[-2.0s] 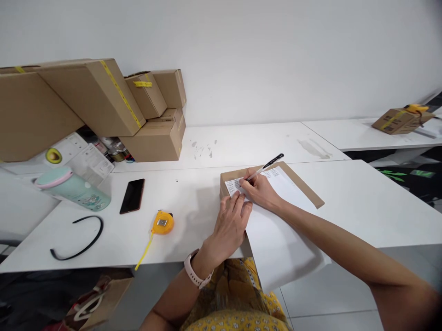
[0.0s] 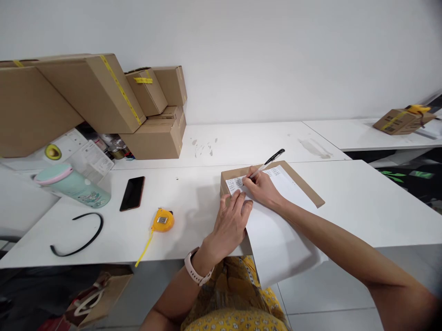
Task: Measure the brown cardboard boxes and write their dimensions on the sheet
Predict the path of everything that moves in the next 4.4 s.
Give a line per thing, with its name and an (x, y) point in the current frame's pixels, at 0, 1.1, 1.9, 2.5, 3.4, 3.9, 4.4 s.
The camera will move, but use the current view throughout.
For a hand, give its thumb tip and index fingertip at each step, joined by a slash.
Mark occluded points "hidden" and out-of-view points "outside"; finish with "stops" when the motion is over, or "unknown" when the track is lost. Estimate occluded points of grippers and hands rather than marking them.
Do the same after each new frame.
black and clear pen: (264, 165) (265, 165) (266, 164) (265, 164) (349, 206) outside (356, 227)
white sheet of paper: (278, 228) (278, 228) (278, 228) (278, 228) (278, 228) (353, 217) (333, 229)
yellow tape measure: (163, 221) (163, 221) (163, 221) (163, 221) (163, 221) (163, 221) (183, 228)
left hand: (243, 218)/(252, 203) (241, 217)/(251, 204) (240, 217)/(251, 203) (241, 217)/(250, 203) (237, 218)/(249, 204) (224, 231)/(225, 204) unknown
right hand: (244, 180)/(249, 182) (244, 180)/(251, 182) (245, 179)/(250, 181) (246, 179)/(252, 181) (317, 173)/(312, 174) (378, 222)/(403, 236) (344, 219)/(352, 222)

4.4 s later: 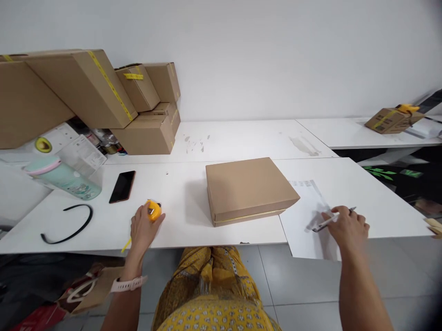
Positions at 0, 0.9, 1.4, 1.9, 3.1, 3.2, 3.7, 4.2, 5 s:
black and clear pen: (331, 220) (296, 210) stops
flat brown cardboard box with yellow tape: (249, 189) (249, 189) (249, 189) (249, 189) (249, 189) (249, 189) (249, 189) (249, 189) (225, 201)
yellow tape measure: (163, 217) (214, 237) (162, 184) (165, 179) (224, 238) (227, 232) (230, 237) (164, 246) (202, 274)
right hand: (322, 213)/(329, 215) (244, 227)/(241, 242) (284, 170)/(294, 188) (256, 175)/(255, 186) (221, 153)/(222, 163) (220, 154)/(224, 163) (218, 162)/(226, 168) (277, 174)/(268, 167) (262, 182)/(250, 176)

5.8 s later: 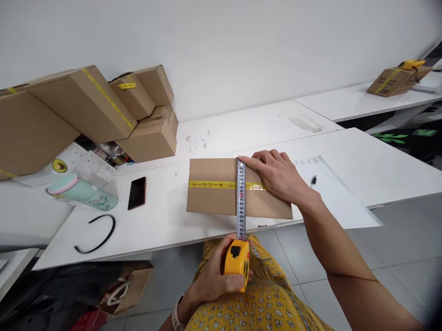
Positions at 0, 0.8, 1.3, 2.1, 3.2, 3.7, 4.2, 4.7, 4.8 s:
black and clear pen: (314, 181) (314, 181) (313, 188) (312, 192) hidden (314, 191) (367, 187) (261, 160) (260, 163)
white sheet of paper: (331, 193) (331, 193) (331, 193) (331, 193) hidden (272, 206) (267, 202) (267, 209) (267, 209)
flat brown cardboard box with yellow tape: (238, 187) (236, 206) (230, 196) (230, 196) (244, 190) (253, 192) stops
yellow tape measure: (237, 263) (179, 268) (227, 268) (157, 222) (167, 215) stops
left hand: (246, 285)/(247, 244) (179, 298)/(190, 234) (235, 300)/(239, 244) (166, 222)/(152, 207) (211, 205)/(197, 187) (215, 199)/(205, 181) (260, 236)/(258, 196) (260, 233)/(252, 193) (263, 234)/(252, 194)
right hand: (262, 168)/(240, 158) (247, 205)/(245, 175) (296, 187)/(280, 168) (309, 179)/(318, 181) unknown

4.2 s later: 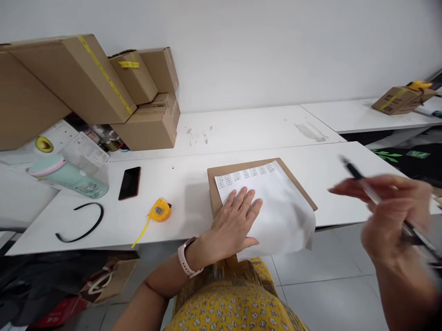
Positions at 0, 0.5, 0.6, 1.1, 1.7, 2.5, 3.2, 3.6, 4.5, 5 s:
black and clear pen: (387, 210) (270, 164) (268, 168) (268, 162) (261, 164) (262, 162) stops
right hand: (402, 189)/(341, 170) (237, 167)/(241, 169) (237, 168)/(241, 170) (237, 170)/(247, 175) (237, 173)/(245, 177) (238, 172)/(246, 176) stops

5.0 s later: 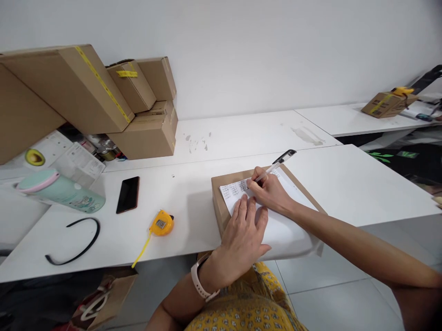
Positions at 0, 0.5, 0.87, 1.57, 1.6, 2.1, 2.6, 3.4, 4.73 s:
black and clear pen: (271, 168) (272, 168) (272, 168) (272, 168) (272, 168) (371, 228) (356, 260) (352, 260) (370, 224)
white sheet of paper: (275, 222) (275, 222) (275, 222) (275, 222) (275, 222) (275, 222) (278, 229) (276, 228) (327, 215)
left hand: (269, 247)/(263, 207) (269, 246)/(263, 207) (269, 246)/(263, 207) (270, 246)/(263, 208) (269, 246)/(263, 208) (275, 253)/(266, 210) (283, 251)/(267, 213) (284, 229)/(262, 202) (179, 217)/(161, 209)
right hand: (248, 182)/(256, 184) (249, 181)/(256, 183) (250, 181)/(258, 183) (250, 180)/(258, 183) (251, 179)/(259, 183) (352, 194)/(343, 201) (320, 230)/(335, 237) (318, 230)/(334, 238) (359, 214)/(369, 217)

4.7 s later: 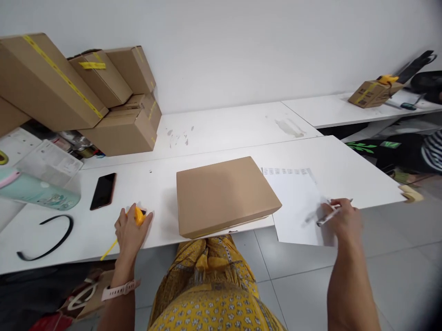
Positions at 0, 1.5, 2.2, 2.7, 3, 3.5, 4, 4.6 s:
black and clear pen: (332, 213) (273, 220) stops
white sheet of paper: (297, 206) (286, 221) stops
yellow tape measure: (138, 216) (143, 219) (158, 204) (157, 220) (220, 293) (252, 260) (257, 269) (227, 271)
left hand: (148, 213)/(133, 205) (148, 216)/(153, 201) (162, 203)/(171, 194) (160, 228)/(168, 200) outside/(241, 268) (272, 281)/(253, 241) (277, 287)/(255, 248) (243, 317)/(239, 251)
right hand: (322, 204)/(330, 207) (277, 161)/(285, 178) (254, 173)/(256, 184) (259, 162)/(269, 177) (216, 154)/(227, 164) (210, 156)/(219, 163) (208, 162)/(221, 166) (234, 136)/(231, 148)

